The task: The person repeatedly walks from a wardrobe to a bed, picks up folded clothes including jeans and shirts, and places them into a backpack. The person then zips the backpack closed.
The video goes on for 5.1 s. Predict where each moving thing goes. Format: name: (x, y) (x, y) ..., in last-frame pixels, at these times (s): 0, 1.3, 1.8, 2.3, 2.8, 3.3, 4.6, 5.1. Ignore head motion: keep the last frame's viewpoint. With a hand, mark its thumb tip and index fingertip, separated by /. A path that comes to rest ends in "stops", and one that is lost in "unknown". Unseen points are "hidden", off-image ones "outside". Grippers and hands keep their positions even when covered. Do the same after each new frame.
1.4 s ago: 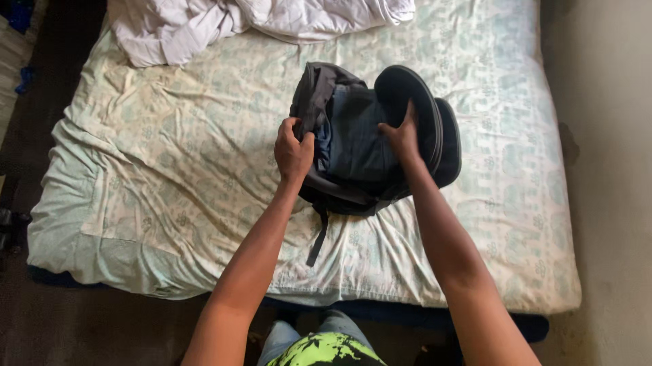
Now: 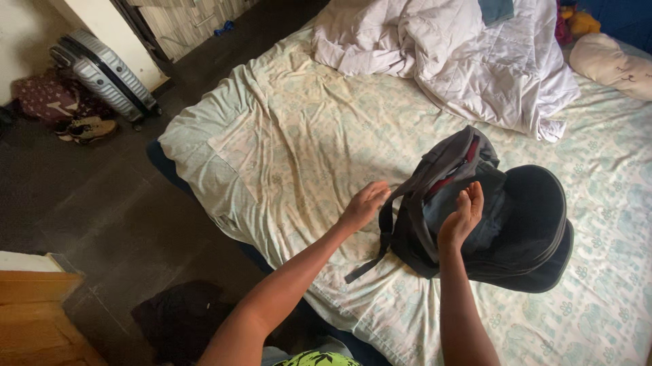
left hand: (387, 191)/(387, 181) (23, 168)/(52, 167) (23, 83)/(48, 90) (48, 7)/(73, 19) outside outside outside outside
right hand: (465, 193)/(475, 182) (128, 148)/(138, 150) (105, 69)/(116, 78) (125, 16)/(132, 26) outside outside outside outside

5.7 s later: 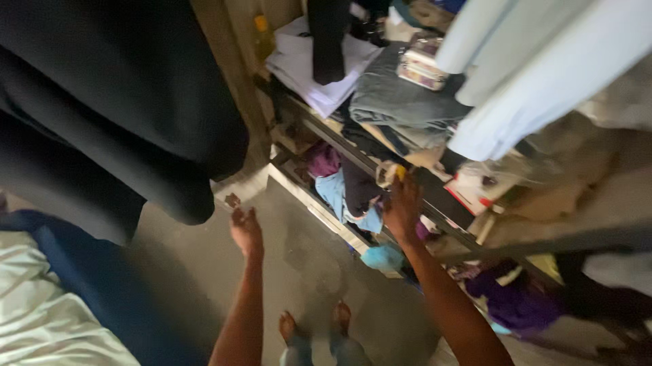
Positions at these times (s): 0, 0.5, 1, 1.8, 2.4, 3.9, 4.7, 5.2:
folded khaki trousers: (291, 136) (291, 136) (291, 136) hidden hidden (294, 133) (283, 146) (275, 155)
left hand: (251, 210)/(239, 208) (264, 205)/(263, 197) (287, 195)/(288, 190) (319, 174)/(313, 154) (313, 167)/(309, 148) (295, 172)/(295, 158) (287, 161)/(289, 157) (269, 169)/(278, 164)
right hand: (387, 199)/(397, 174) (356, 195)/(362, 173) (318, 167)/(341, 143) (378, 152)/(382, 143) (384, 150)/(387, 139) (301, 148)/(300, 129) unknown

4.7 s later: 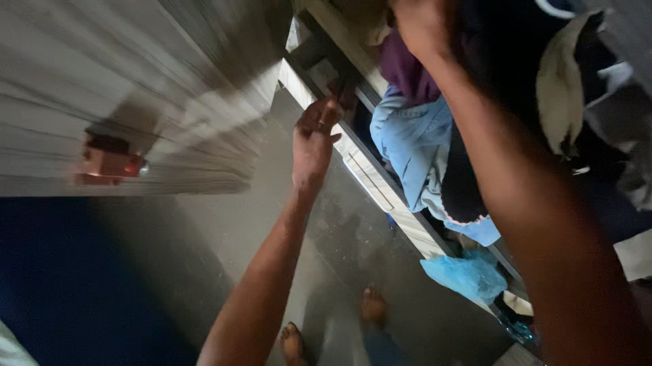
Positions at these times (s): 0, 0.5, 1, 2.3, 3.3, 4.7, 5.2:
folded khaki trousers: (330, 66) (321, 88) (312, 242) outside outside outside outside
left hand: (332, 106)/(332, 99) (299, 129)/(315, 116) (305, 316)/(293, 271) outside outside outside outside

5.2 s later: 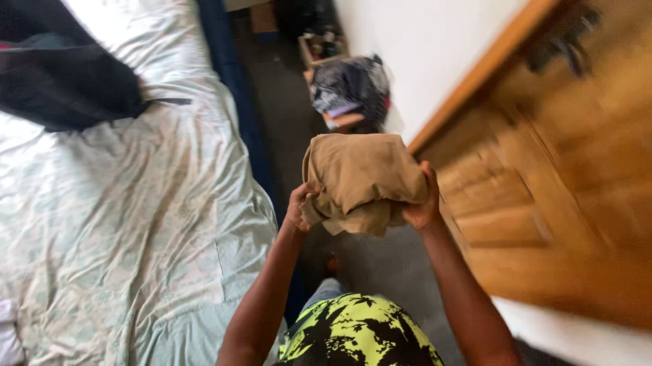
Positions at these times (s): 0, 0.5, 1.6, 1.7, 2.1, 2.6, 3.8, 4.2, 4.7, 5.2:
dark grey backpack: (61, 73) (61, 73) (61, 73) (61, 73) (61, 73) (61, 73) outside outside outside outside
folded khaki trousers: (363, 181) (297, 21) outside outside (22, 12) (42, 3) (75, 17) (58, 11) (64, 5) (64, 5)
left hand: (313, 186)/(321, 187) (292, 12)/(296, 13) outside outside outside outside outside outside outside outside
right hand: (429, 166)/(397, 166) outside outside outside outside outside outside outside/(45, 8) outside outside

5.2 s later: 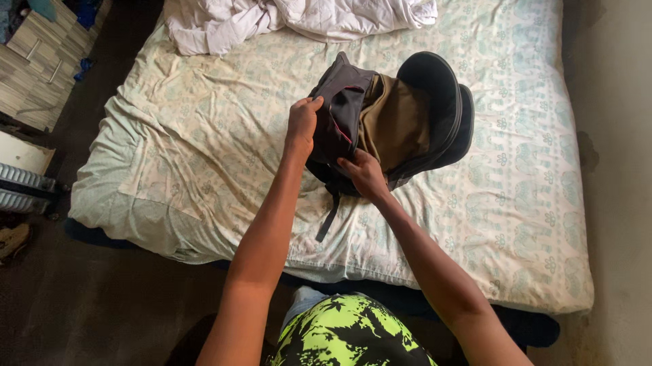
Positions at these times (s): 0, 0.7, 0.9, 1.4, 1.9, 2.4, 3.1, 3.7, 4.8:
dark grey backpack: (383, 124) (361, 138) (358, 135) (369, 147) (380, 125) (380, 126) (370, 131) stops
folded khaki trousers: (395, 122) (395, 122) (395, 122) (384, 152) (380, 145) (376, 137) (386, 120) stops
left hand: (319, 97)/(322, 101) (307, 115)/(304, 103) (316, 121)/(311, 109) (340, 108)/(322, 99) (364, 62)/(367, 75) (354, 92)/(338, 74) (355, 169)/(349, 183) stops
right hand: (339, 158)/(337, 154) (331, 184)/(333, 181) (346, 173)/(335, 168) (343, 131)/(351, 107) (346, 132)/(344, 120) (368, 110)/(372, 90) (371, 193)/(367, 188) (366, 199)/(360, 198) (366, 190)/(362, 192)

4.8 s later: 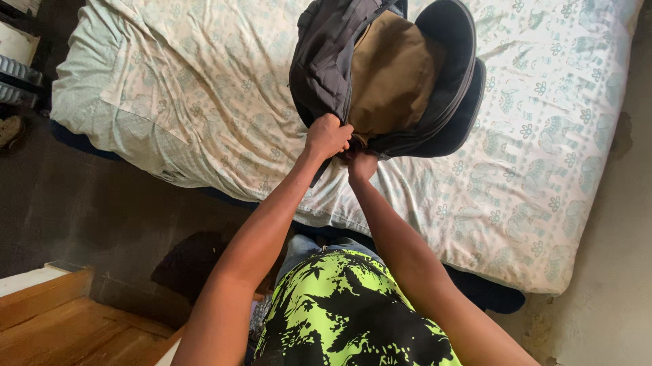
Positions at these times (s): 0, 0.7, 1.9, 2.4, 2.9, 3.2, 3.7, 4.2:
dark grey backpack: (381, 77) (381, 79) (384, 77) (381, 83) (387, 73) (377, 73) (376, 71) (366, 70)
left hand: (347, 127)/(343, 141) (346, 130)/(340, 142) (357, 156)/(355, 153) (362, 167)/(360, 165) (361, 160)/(358, 165) (359, 153)/(356, 160) (366, 138)/(349, 145) (356, 131)/(339, 144)
right hand: (360, 145)/(356, 147) (356, 152)/(349, 157) (366, 153)/(360, 168) (364, 159)/(362, 177) (366, 144)/(361, 164) (363, 129)/(358, 151) (357, 151)/(361, 172) (385, 60)/(393, 69)

